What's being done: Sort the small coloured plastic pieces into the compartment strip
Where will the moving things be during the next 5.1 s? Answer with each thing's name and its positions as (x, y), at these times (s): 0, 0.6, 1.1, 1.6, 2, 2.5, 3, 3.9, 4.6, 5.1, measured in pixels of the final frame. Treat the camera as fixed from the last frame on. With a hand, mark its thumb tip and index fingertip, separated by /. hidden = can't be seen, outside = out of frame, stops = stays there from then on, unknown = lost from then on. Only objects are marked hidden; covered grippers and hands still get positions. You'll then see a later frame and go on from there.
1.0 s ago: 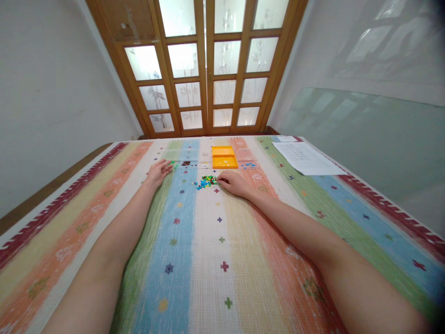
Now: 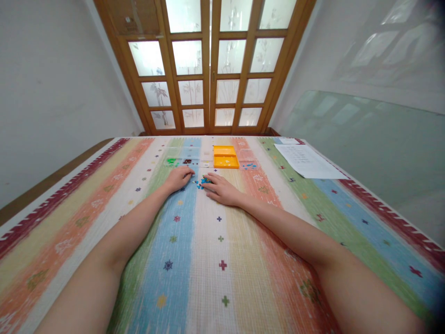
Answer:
small blue plastic piece: hidden (209, 188) (248, 163) hidden hidden hidden hidden hidden hidden hidden
small dark brown plastic piece: hidden hidden hidden hidden hidden hidden hidden (196, 182) (191, 172) (185, 164)
left hand: (192, 176)/(196, 176) (195, 181)/(199, 181) (195, 185)/(196, 183) (196, 181)/(197, 182) (207, 187)/(209, 187) (198, 179)/(201, 180) (194, 176)/(196, 177) (196, 183)/(198, 184) (191, 174)/(193, 174) (186, 167)/(186, 167)
right hand: (208, 195)/(201, 188) (212, 191)/(209, 192) (246, 163)/(246, 164) (238, 168)/(235, 169) (227, 176)/(225, 178) (211, 195)/(206, 195) (214, 189)/(208, 188) (228, 172)/(226, 167) stops

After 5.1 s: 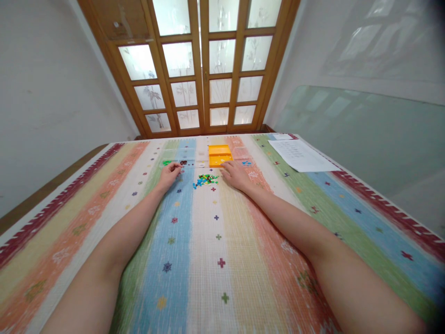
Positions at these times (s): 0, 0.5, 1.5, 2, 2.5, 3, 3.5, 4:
left hand: (181, 169)/(181, 168) (179, 168)/(181, 163) (195, 181)/(203, 177) (192, 180)/(197, 177) (195, 181)/(200, 178) (196, 181)/(202, 179) (196, 181)/(202, 179) (196, 183)/(202, 184)

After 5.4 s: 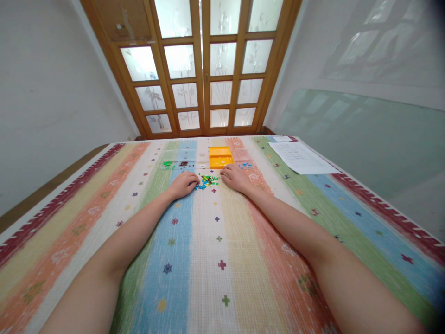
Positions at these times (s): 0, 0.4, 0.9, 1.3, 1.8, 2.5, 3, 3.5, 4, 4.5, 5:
small dark brown plastic piece: hidden hidden hidden hidden hidden hidden hidden hidden hidden (197, 184) (189, 172)
left hand: (197, 183)/(201, 185) (197, 184)/(201, 185) (197, 183)/(201, 185) (195, 180)/(201, 180) (187, 174)/(190, 165) (188, 178)/(193, 169) (195, 185)/(198, 181) (196, 186)/(195, 186) (195, 183)/(197, 183) (197, 186)/(199, 187) (190, 176)/(191, 176)
right hand: (222, 175)/(221, 176) (222, 175)/(221, 176) (222, 175)/(221, 177) (222, 175)/(221, 177) (222, 175)/(221, 177) (222, 176)/(220, 177) (223, 177)/(220, 177) (222, 179)/(219, 178) (218, 181)/(216, 180) (212, 188)/(206, 183) (212, 189)/(207, 184)

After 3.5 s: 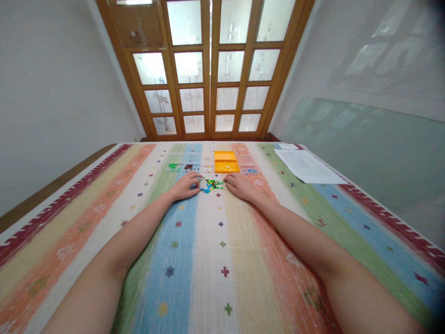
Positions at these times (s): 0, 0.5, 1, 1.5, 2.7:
small dark brown plastic piece: hidden hidden (202, 188) (194, 175) (187, 168)
left hand: (200, 190)/(199, 190) (199, 187)/(201, 187) (201, 190)/(204, 191) (195, 179)/(196, 179) (187, 172)/(188, 168)
right hand: (226, 184)/(224, 183) (223, 186)/(220, 184) (216, 193)/(211, 188) stops

